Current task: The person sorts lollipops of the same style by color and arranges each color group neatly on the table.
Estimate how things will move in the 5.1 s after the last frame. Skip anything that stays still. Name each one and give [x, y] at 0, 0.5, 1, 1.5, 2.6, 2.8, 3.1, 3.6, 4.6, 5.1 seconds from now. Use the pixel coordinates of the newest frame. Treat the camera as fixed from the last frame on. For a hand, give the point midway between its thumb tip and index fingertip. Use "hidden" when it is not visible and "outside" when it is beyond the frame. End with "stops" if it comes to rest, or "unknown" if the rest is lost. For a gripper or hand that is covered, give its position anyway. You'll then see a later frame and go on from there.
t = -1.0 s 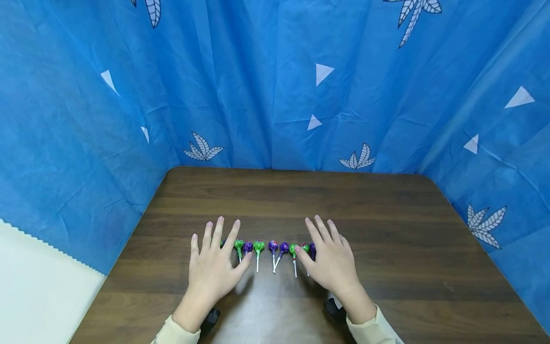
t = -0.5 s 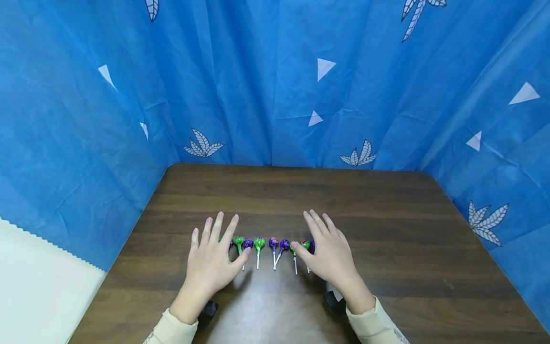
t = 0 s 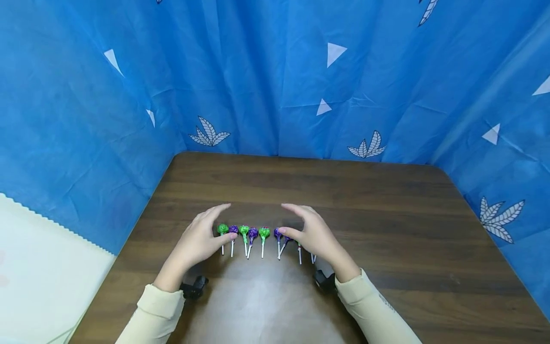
green lollipop: [223, 230] [223, 230] [223, 229] [222, 227] [225, 198] stops
green lollipop: [244, 231] [244, 231] [244, 230] [243, 230] [243, 225] [243, 208] [242, 197] stops
left hand: [230, 221] [221, 225] [223, 229] [220, 227] [224, 197] [225, 197] [225, 196] [225, 197] [232, 189] [267, 227]
right hand: [279, 218] [242, 225] [238, 229] [237, 232] [237, 225] [238, 208] [238, 197] [238, 198] [279, 191] [291, 229]

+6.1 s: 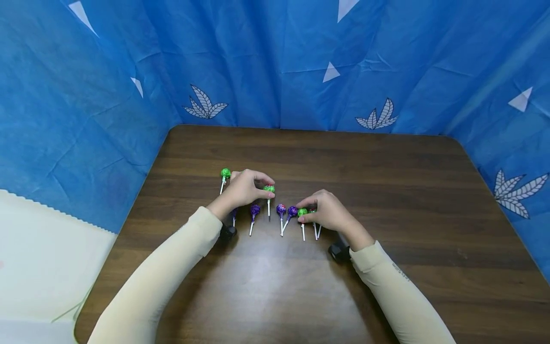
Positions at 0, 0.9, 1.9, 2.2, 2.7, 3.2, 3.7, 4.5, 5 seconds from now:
green lollipop: [269, 191] [271, 179] stops
green lollipop: [302, 214] [301, 213] [297, 178] [294, 179] stops
left hand: [274, 191] [275, 177] [274, 178] [273, 178] [273, 178] [273, 174] [253, 178] [235, 207] [235, 207]
right hand: [296, 216] [294, 215] [292, 176] [289, 177] [287, 179] [296, 173] [305, 200] [304, 212] [304, 205]

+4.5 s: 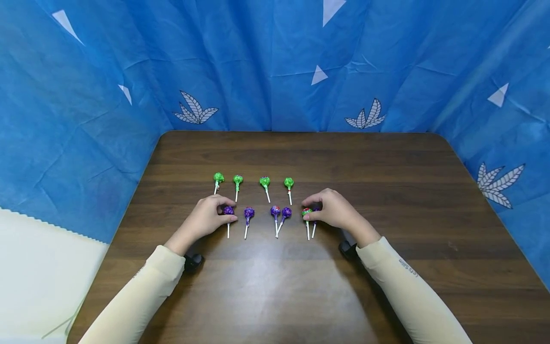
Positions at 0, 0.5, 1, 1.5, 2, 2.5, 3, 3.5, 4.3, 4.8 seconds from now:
green lollipop: [307, 214] [306, 207] [317, 181] stops
purple lollipop: [229, 212] [228, 212] [228, 213] [226, 212] [219, 211] [203, 220] stops
left hand: [234, 213] [233, 212] [233, 213] [232, 212] [224, 212] [208, 221] [208, 221] [214, 214] [253, 214] [251, 215]
right hand: [302, 213] [302, 206] [315, 178] [315, 181] [314, 181] [315, 182] [315, 182] [305, 179] [270, 213] [269, 214]

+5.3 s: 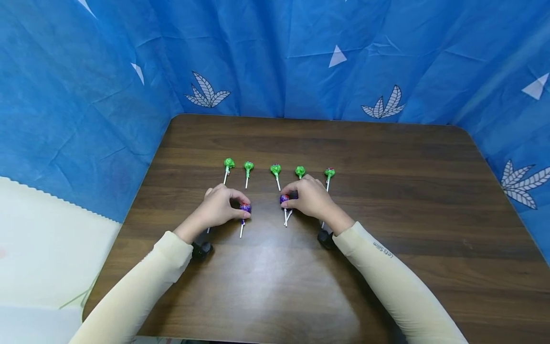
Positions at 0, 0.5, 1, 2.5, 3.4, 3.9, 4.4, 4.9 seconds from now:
purple lollipop: [284, 201] [279, 200] [271, 210] [273, 218] hidden hidden hidden hidden
purple lollipop: hidden hidden hidden [297, 202] [301, 208] [298, 213] stops
left hand: [249, 212] [249, 213] [249, 212] [300, 203] [303, 212] [302, 217] stops
right hand: [280, 202] [275, 202] [266, 211] [324, 203] [325, 205] [325, 205] [328, 213] [327, 214]

